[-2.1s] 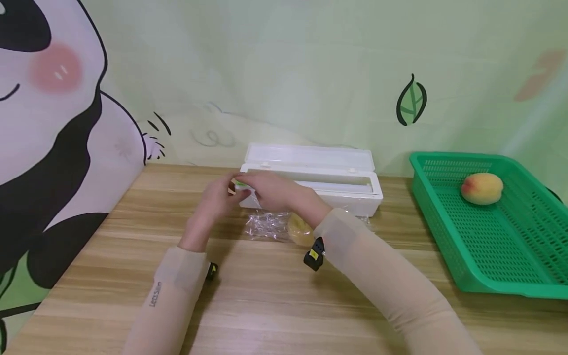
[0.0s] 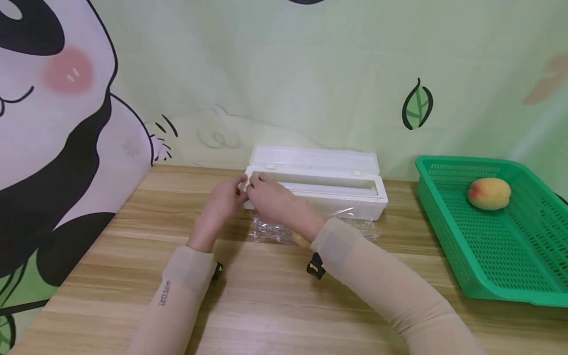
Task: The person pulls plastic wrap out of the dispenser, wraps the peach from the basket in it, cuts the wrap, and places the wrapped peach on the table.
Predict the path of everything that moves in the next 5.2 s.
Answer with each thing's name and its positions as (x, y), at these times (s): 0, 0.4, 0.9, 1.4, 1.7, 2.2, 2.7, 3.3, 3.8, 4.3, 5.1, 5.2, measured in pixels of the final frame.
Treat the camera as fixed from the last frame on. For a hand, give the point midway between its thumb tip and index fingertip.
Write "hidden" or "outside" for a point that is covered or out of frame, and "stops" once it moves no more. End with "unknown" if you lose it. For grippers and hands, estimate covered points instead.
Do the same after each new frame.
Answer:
yellow and red peach: (300, 240) (300, 240) (300, 240) (300, 240) (300, 240) (300, 240) (300, 240) (300, 240) (300, 240) (319, 232) stops
clear plastic wrap sheet: (284, 232) (284, 232) (284, 232) (284, 232) (284, 232) (284, 232) (284, 232) (284, 232) (284, 232) (314, 229) stops
right hand: (253, 198) (259, 202) (268, 200) (276, 201) (292, 201) (314, 201) (339, 205) (364, 209) (356, 199) (309, 223) stops

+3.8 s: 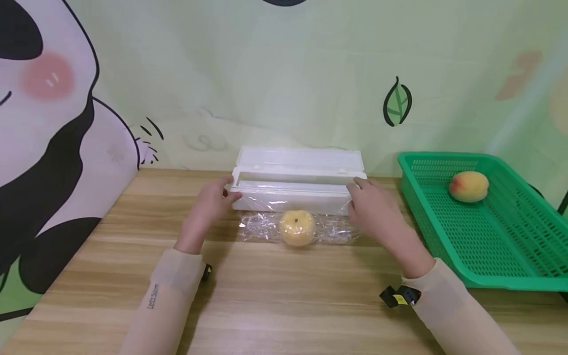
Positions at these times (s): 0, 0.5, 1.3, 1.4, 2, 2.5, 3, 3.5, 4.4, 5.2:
yellow and red peach: (297, 228) (297, 227) (299, 226) (298, 227) (300, 236) (303, 236) (304, 232) (302, 234) (306, 233) (308, 220)
left hand: (238, 185) (238, 184) (239, 177) (243, 178) (281, 216) (293, 235) (295, 229) (295, 225) (289, 214) (287, 210)
right hand: (342, 196) (297, 221) (299, 221) (299, 222) (300, 227) (299, 226) (301, 221) (298, 231) (300, 233) (299, 222)

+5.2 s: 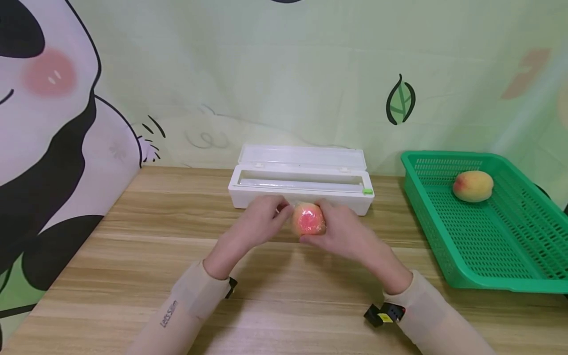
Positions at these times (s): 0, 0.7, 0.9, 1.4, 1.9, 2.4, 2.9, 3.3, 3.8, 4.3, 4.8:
yellow and red peach: (308, 220) (306, 214) (306, 214) (303, 215) (302, 215) (299, 215) (304, 212) (303, 209) (297, 195) (301, 195) (306, 196)
clear plastic wrap sheet: (306, 219) (305, 213) (306, 213) (303, 214) (302, 214) (299, 214) (304, 211) (303, 208) (308, 193) stops
left hand: (288, 209) (289, 199) (288, 197) (288, 196) (287, 197) (284, 198) (296, 197) (297, 201) (291, 189) (294, 190) (297, 192)
right hand: (301, 221) (300, 217) (300, 214) (298, 214) (296, 215) (295, 215) (297, 212) (300, 205) (315, 198) (319, 190) (323, 187)

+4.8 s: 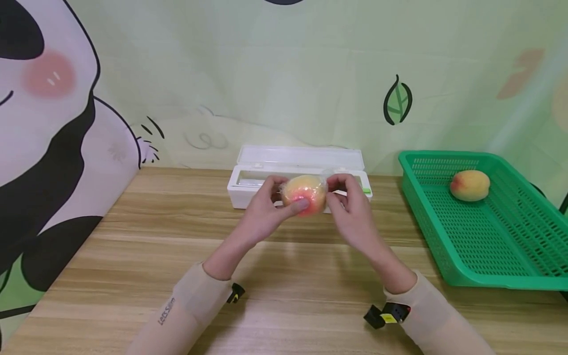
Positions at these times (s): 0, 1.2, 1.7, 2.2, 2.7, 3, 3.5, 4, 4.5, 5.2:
yellow and red peach: (304, 195) (311, 203) (310, 203) (310, 210) (300, 192) (298, 192) (307, 198) (307, 205) (309, 209) (276, 189)
clear plastic wrap sheet: (309, 192) (312, 201) (311, 201) (310, 209) (300, 192) (298, 192) (307, 198) (307, 205) (309, 209) (276, 189)
left hand: (296, 191) (301, 200) (302, 200) (309, 208) (298, 193) (297, 191) (301, 191) (303, 196) (304, 204) (273, 186)
right hand: (321, 187) (325, 186) (321, 187) (317, 188) (322, 181) (304, 191) (303, 198) (300, 204) (303, 208) (312, 198)

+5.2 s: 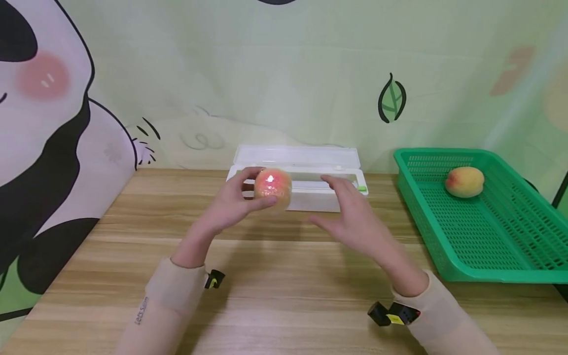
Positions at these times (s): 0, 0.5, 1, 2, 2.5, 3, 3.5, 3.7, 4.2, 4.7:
yellow and red peach: (272, 188) (216, 174) (178, 184) (169, 196) stops
clear plastic wrap sheet: (272, 188) (216, 174) (178, 184) (169, 196) stops
left hand: (270, 185) (217, 168) (182, 178) (170, 181) (225, 168) (252, 179) (250, 174) (250, 170) stops
right hand: (309, 197) (327, 191) (335, 188) (335, 188) (335, 186) (336, 183) (337, 179) (338, 177) stops

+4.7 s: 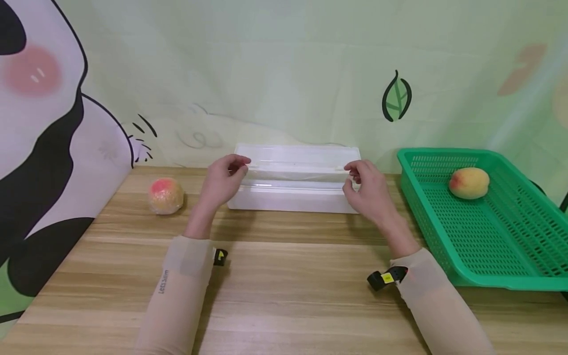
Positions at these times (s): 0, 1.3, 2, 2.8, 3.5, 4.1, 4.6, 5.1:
clear plastic wrap sheet: (297, 177) (299, 172) (299, 168) (300, 165) (300, 160) stops
left hand: (248, 166) (244, 158) (242, 152) (238, 145) (236, 139) (231, 135) (229, 134) (226, 135)
right hand: (340, 174) (345, 165) (349, 160) (355, 154) (358, 147) (360, 139) (364, 139) (366, 139)

